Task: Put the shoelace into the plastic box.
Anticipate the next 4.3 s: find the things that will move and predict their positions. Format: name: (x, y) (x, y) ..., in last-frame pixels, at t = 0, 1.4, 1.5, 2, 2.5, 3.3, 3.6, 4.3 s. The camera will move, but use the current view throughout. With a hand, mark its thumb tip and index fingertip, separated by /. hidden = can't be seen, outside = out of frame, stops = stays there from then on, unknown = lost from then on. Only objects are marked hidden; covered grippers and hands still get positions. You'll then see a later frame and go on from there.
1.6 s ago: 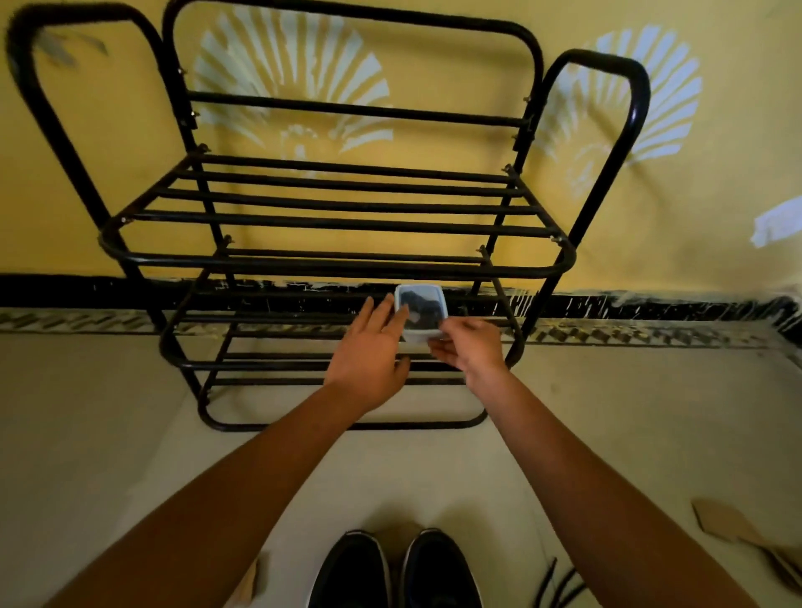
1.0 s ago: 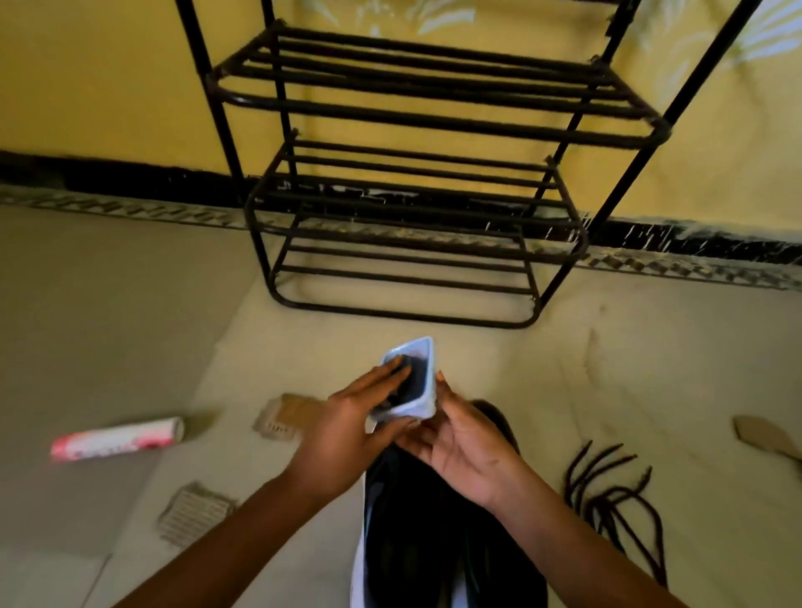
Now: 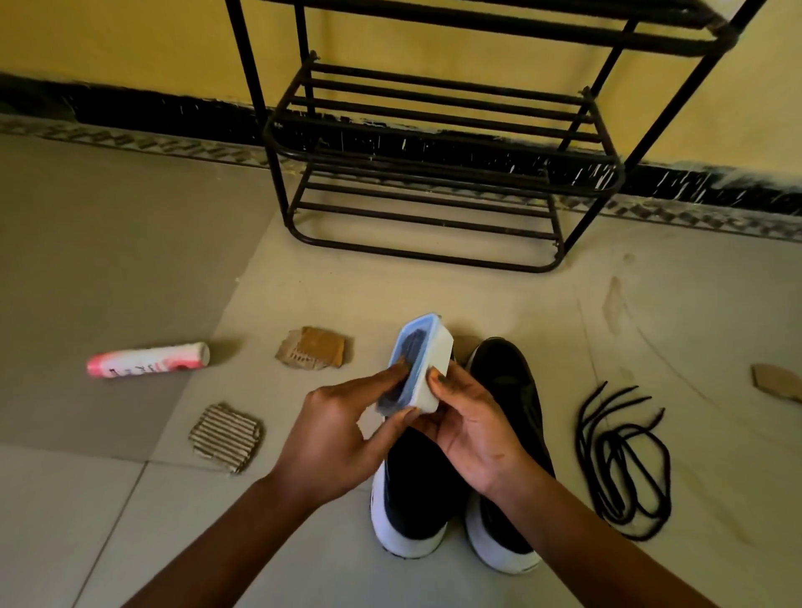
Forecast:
small white plastic box: (424, 366) (338, 399) (327, 409) (314, 441) (317, 449) stops
translucent blue lid: (407, 364) (257, 429) (253, 440) (252, 478) (259, 490) stops
black shoelace: (409, 357) (336, 401) (323, 411) (313, 440) (317, 446) (309, 440) (309, 442) (314, 439)
left hand: (415, 397)/(411, 355) (247, 368)/(262, 388) (243, 382)/(255, 400) (245, 432)/(252, 424) (274, 412)/(281, 398) (315, 397)/(315, 379) (324, 401)/(316, 395) (291, 411)/(300, 398)
right hand: (427, 382)/(405, 350) (349, 398)/(351, 374) (333, 404)/(341, 368) (341, 446)/(333, 384) (352, 421)/(345, 419) (315, 425)/(326, 397) (347, 399)/(337, 384) (339, 435)/(334, 402)

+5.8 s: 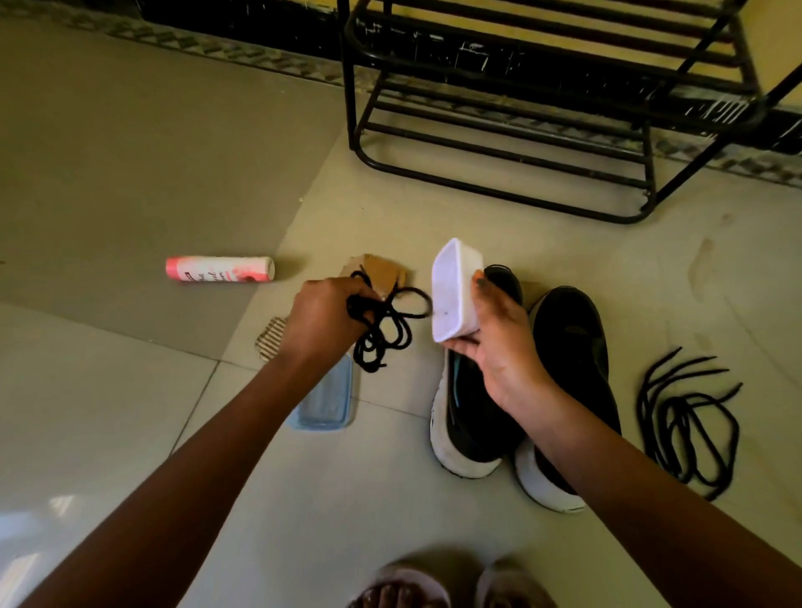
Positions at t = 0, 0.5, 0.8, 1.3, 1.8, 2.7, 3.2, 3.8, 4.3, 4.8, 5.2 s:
small white plastic box: (455, 291) (457, 299) (462, 296) (461, 300) (442, 331) (466, 325) (493, 329) (496, 344) (499, 311) (506, 304) (551, 277)
translucent blue lid: (323, 396) (323, 396) (323, 396) (331, 361) (423, 331) (453, 327) (493, 330) (498, 344) (501, 310) (509, 302) (556, 274)
black shoelace: (383, 321) (403, 345) (421, 362) stops
left hand: (370, 313)/(380, 298) (389, 361)/(402, 316) (360, 361)/(338, 314) (366, 362)/(320, 321) (403, 296)/(407, 253) (433, 276)/(427, 260) (465, 285)/(468, 268) (469, 297)/(478, 277) (471, 317)/(475, 311) (474, 327)/(478, 324) (518, 319)/(493, 246)
right hand: (474, 277)/(465, 276) (475, 283)/(470, 276) (486, 286)/(465, 290) (488, 293)/(459, 295) (449, 325)/(428, 313) (451, 315)/(448, 293) (479, 305)/(473, 291) (488, 308)/(468, 302) (488, 307)/(482, 306) (505, 327)/(490, 311) (534, 303)/(540, 294)

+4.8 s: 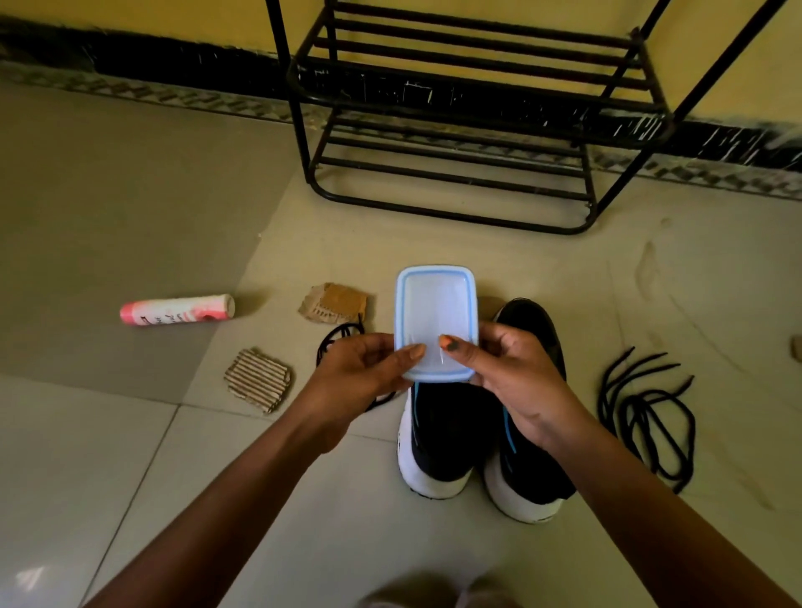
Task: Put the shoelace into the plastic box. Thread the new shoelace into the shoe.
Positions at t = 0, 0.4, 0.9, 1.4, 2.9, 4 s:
small white plastic box: (437, 323) (472, 298) (594, 143) (605, 72) (600, 67) (600, 67)
translucent blue lid: (437, 322) (473, 296) (598, 135) (611, 58) (603, 53) (603, 53)
black shoelace: (343, 341) (343, 341) (343, 341) hidden (354, 367) (355, 346)
left hand: (421, 347)/(426, 343) (461, 335)/(435, 267) (574, 186)/(584, 96) (583, 121)/(593, 56) (331, 334)/(331, 331) (351, 317)/(357, 302)
right hand: (445, 345)/(437, 330) (474, 319)/(484, 309) (610, 169)/(629, 160) (621, 81)/(628, 77) (423, 318)/(413, 309) (412, 325)/(403, 308)

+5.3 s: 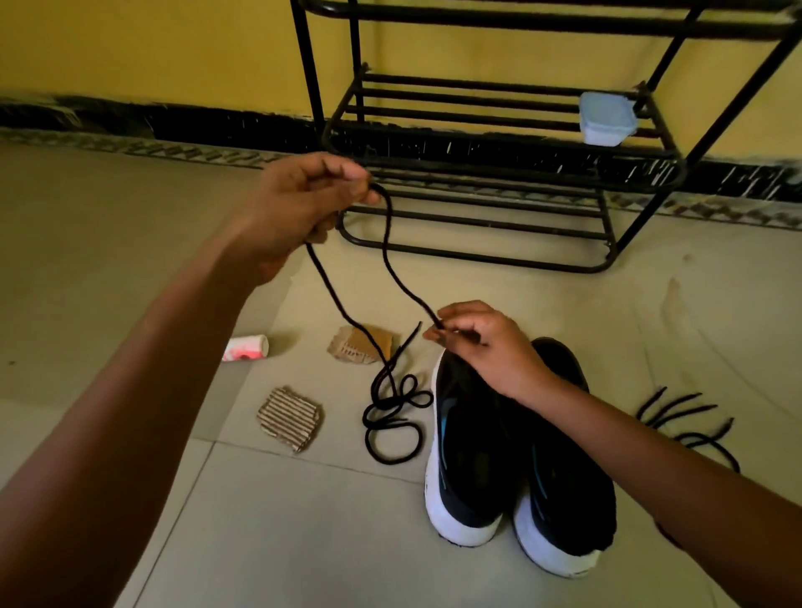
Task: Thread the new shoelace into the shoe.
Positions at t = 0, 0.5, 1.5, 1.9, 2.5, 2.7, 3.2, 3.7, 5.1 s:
black shoelace: (386, 251) (394, 213) (435, 248) (447, 248) (461, 260) (470, 274) (480, 273) (471, 289) (502, 315)
left hand: (359, 182)/(364, 176) (352, 57)/(364, 43) (319, 199)/(324, 195) (302, 185)/(289, 180) (311, 205)/(324, 210) (341, 223)/(340, 231) (322, 228)/(326, 220) (325, 258)/(328, 255) (357, 285)/(363, 281)
right hand: (427, 336)/(423, 330) (394, 360)/(381, 349) (568, 281)/(545, 288) (600, 274)/(590, 273) (608, 293)/(603, 294) (618, 298)/(611, 300) (655, 302)/(647, 302) (640, 318)/(633, 317) (667, 336)/(666, 345)

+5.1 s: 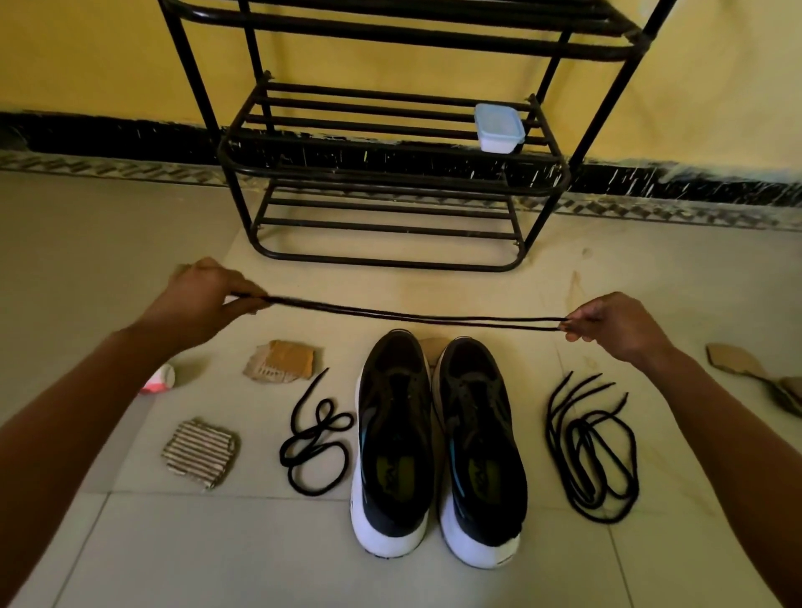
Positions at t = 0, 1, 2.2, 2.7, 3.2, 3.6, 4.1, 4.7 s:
black shoelace: (414, 318) (481, 325) (464, 322) stops
left hand: (260, 301)/(269, 296) (488, 325)/(482, 319) (452, 379)/(459, 363) (458, 377)/(467, 371) (451, 382)/(458, 379) (450, 377)/(454, 374) (464, 386)/(450, 363) (454, 418)/(441, 419)
right hand: (564, 324)/(564, 333) (486, 349)/(486, 348) (459, 393)/(468, 390) (465, 387)/(460, 390) (462, 395)/(461, 388) (461, 389)/(459, 388) (462, 393)/(465, 392) (512, 426)/(520, 427)

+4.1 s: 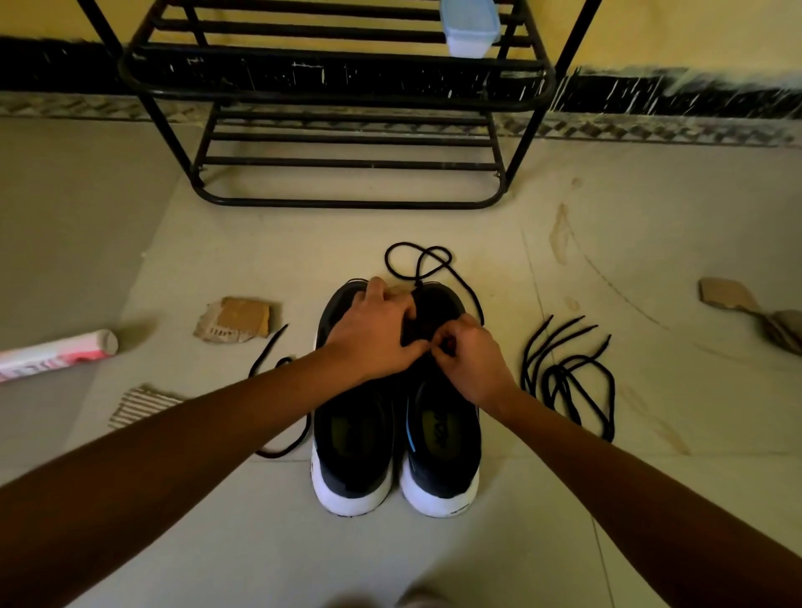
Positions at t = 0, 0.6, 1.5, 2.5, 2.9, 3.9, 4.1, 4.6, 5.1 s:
black shoelace: (426, 266) (424, 266) (395, 287) (484, 358) (477, 316) (485, 301) (472, 306) (476, 301) (470, 309)
left hand: (429, 339)/(414, 314) (418, 374)/(401, 376) (416, 368)/(406, 374) (421, 371)/(404, 382) (400, 282)/(387, 287) (431, 284)/(446, 278) (430, 319)/(435, 312) (441, 331)/(442, 325) (444, 332)/(440, 327)
right hand: (430, 345)/(434, 344) (480, 379)/(488, 380) (422, 335)/(426, 324) (544, 402)/(557, 400) (498, 293)/(497, 276) (468, 331)/(470, 323) (463, 330)/(458, 329) (456, 329)/(448, 332) (444, 335)/(452, 334)

